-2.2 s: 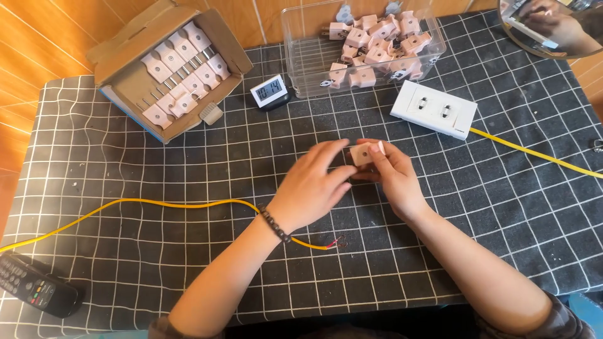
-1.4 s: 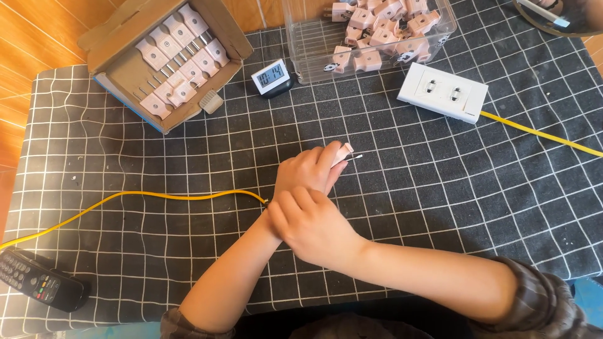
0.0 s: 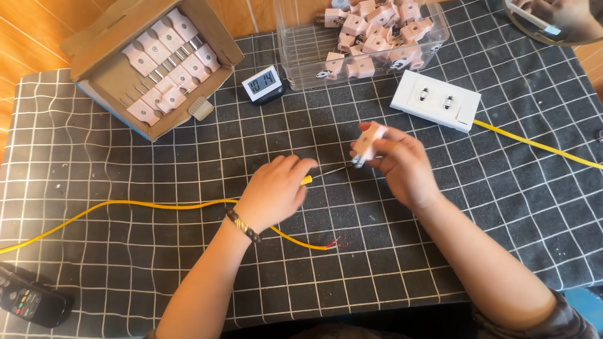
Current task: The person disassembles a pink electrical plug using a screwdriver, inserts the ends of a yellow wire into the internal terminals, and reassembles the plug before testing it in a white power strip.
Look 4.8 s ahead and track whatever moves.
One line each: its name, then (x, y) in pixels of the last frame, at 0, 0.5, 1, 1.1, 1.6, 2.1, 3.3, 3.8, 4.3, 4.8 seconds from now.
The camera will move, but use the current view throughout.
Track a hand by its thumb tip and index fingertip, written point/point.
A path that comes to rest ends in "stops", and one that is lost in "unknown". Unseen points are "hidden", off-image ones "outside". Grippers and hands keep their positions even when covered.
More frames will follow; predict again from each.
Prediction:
pink electrical plug: (368, 142) (381, 133) (382, 134) (382, 134) (370, 138) stops
yellow-handled screwdriver: (309, 179) (308, 153) (319, 161) (322, 162) (309, 166) (310, 164) (314, 154) (313, 159) (317, 157) (317, 155)
left hand: (301, 187)/(314, 165) (308, 161)/(304, 144) (313, 168)/(320, 159) (311, 168)/(322, 162) (294, 148)/(309, 161) (292, 145)/(307, 159) (300, 149)/(307, 139) (298, 149)/(310, 155) (319, 163)/(313, 134) (313, 160)/(309, 132)
right hand: (373, 141)/(361, 126) (398, 122)/(375, 127) (399, 123)/(380, 131) (397, 124)/(381, 133) (373, 150)/(380, 143) (372, 154)/(379, 145) (376, 140)/(378, 139) (374, 140)/(376, 138) (378, 136)/(379, 137) (377, 135)/(378, 137)

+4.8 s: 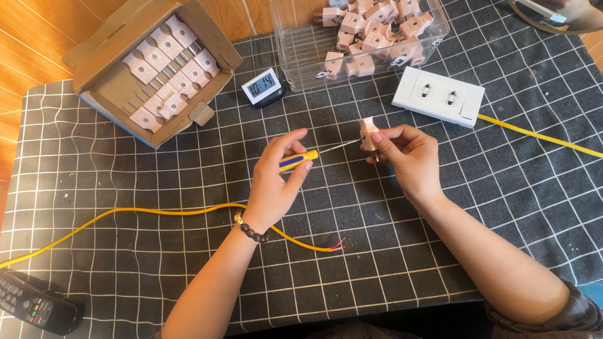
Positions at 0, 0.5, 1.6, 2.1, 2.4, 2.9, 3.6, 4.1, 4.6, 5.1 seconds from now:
left hand: (308, 161)/(303, 133) (299, 152)/(302, 137) (308, 158)/(307, 137) (291, 146)/(296, 147) (297, 152)/(300, 152) (304, 158)/(314, 152) (310, 161)/(310, 139) (307, 157)/(308, 138) (293, 149)/(301, 151) (307, 163)/(309, 152)
right hand: (372, 133)/(374, 135) (368, 138)/(371, 139) (365, 137)/(367, 124) (363, 143)/(363, 127) (367, 144)/(364, 129) (368, 142)/(364, 129) (369, 140)/(365, 126) (366, 142)/(366, 127) (367, 147)/(373, 130) (379, 126)/(360, 124)

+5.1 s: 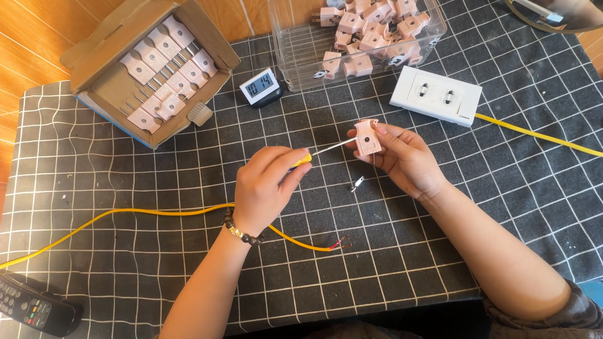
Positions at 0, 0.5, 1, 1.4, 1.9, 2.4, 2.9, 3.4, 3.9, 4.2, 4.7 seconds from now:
pink electrical plug: (367, 137) (362, 143) (363, 158) (358, 159) (381, 143) stops
pink plug cover half: hidden hidden (391, 141) (384, 142) (408, 128) (400, 119) (392, 135) stops
metal plug prong: hidden hidden (373, 183) (373, 183) (373, 183) (373, 183) (373, 183) (373, 183) (381, 161) (374, 147) (378, 144)
left hand: (305, 164)/(306, 152) (303, 165)/(312, 161) (298, 160)/(302, 152) (293, 154)/(296, 148) (295, 154)/(296, 146) (295, 155)/(297, 147) (296, 155)/(297, 147) (296, 156)/(296, 149) (296, 156)/(296, 148) (290, 157)/(291, 150) (305, 170)/(306, 159)
right hand: (376, 126)/(358, 124) (369, 136)/(356, 126) (363, 144)/(366, 142) (363, 141)/(361, 147) (382, 127)/(389, 127) (392, 124)/(399, 112) (386, 127)/(398, 118) (379, 193)/(382, 180) (373, 164)/(376, 159) (380, 143)/(377, 139) (379, 147)/(375, 140)

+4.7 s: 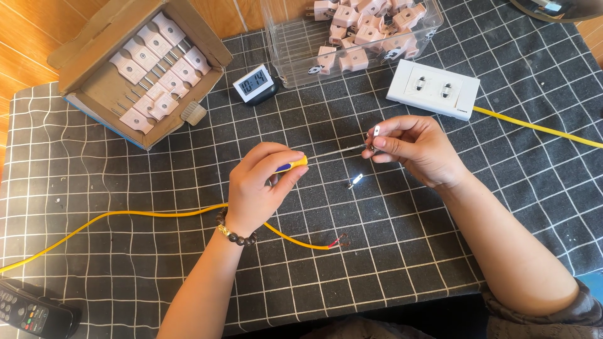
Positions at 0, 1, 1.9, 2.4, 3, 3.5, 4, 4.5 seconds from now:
yellow-handled screwdriver: (302, 162) (306, 161) (306, 164) (307, 166) (291, 148) (300, 154) (302, 155) (307, 161)
metal plug prong: (355, 181) (355, 181) (355, 181) (355, 181) (355, 181) (356, 185) (361, 161) (381, 140)
metal plug prong: (375, 138) (370, 142) (369, 144) (369, 142) (363, 151) (366, 157) (368, 162) (371, 168)
left hand: (302, 166)/(302, 156) (302, 166)/(310, 145) (296, 157)/(305, 155) (298, 158)/(308, 158) (281, 146)/(289, 142) (294, 151)/(301, 145) (296, 156)/(301, 147) (307, 166)/(309, 153)
right hand: (376, 141)/(372, 135) (368, 143)/(370, 135) (366, 145)/(368, 137) (367, 144)/(369, 136) (365, 155)/(362, 148) (361, 182)/(359, 175) (366, 165)/(363, 156) (386, 138)/(381, 131)

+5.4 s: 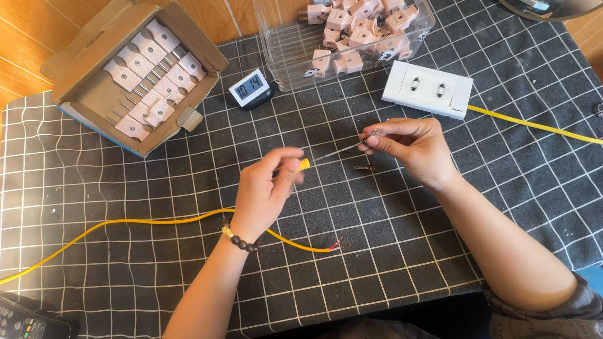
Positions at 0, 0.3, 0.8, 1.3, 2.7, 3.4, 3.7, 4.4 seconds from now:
yellow-handled screwdriver: (303, 165) (304, 166) (302, 167) (303, 163) (285, 157) stops
metal plug prong: (368, 138) (367, 139) (367, 140) (367, 139) (367, 135) (357, 154) (355, 159) (354, 164)
left hand: (295, 163)/(303, 155) (291, 160)/(303, 159) (304, 166)/(303, 148) (300, 166)/(302, 141) (323, 262)/(310, 248) (326, 186)/(333, 178) stops
right hand: (367, 140)/(365, 131) (366, 140)/(364, 131) (367, 141)/(363, 132) (367, 140)/(363, 131) (368, 136)/(368, 127) (360, 147)/(355, 143) (358, 155)/(352, 150) (358, 162)/(351, 158)

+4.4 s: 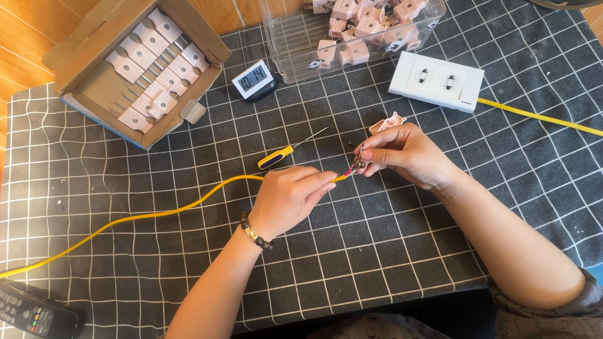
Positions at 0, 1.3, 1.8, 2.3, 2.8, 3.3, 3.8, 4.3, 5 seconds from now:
yellow-handled screwdriver: (286, 151) (286, 151) (286, 151) (280, 156) (289, 164) (289, 156) (293, 160) (298, 155) (302, 149)
yellow wire with stripped ends: (179, 210) (183, 216) (182, 226) (173, 236) (179, 223) (177, 219) stops
metal plug prong: (359, 159) (363, 166) (362, 162) (363, 154) (358, 140) (353, 144) (354, 144) (355, 144) (356, 139)
left hand: (330, 184)/(338, 178) (337, 195)/(344, 192) (327, 181)/(327, 165) (277, 150)/(286, 140) (292, 157)/(294, 152) (289, 163)/(299, 163) (290, 156)/(295, 150) (295, 158)/(303, 160) (295, 151)/(305, 149)
right hand: (364, 157)/(356, 152) (363, 167)/(357, 163) (360, 162)/(358, 157) (365, 154)/(361, 147) (361, 138)/(359, 131) (355, 144)/(353, 138) (356, 144)/(354, 138) (357, 144)/(355, 139) (357, 138)/(355, 134)

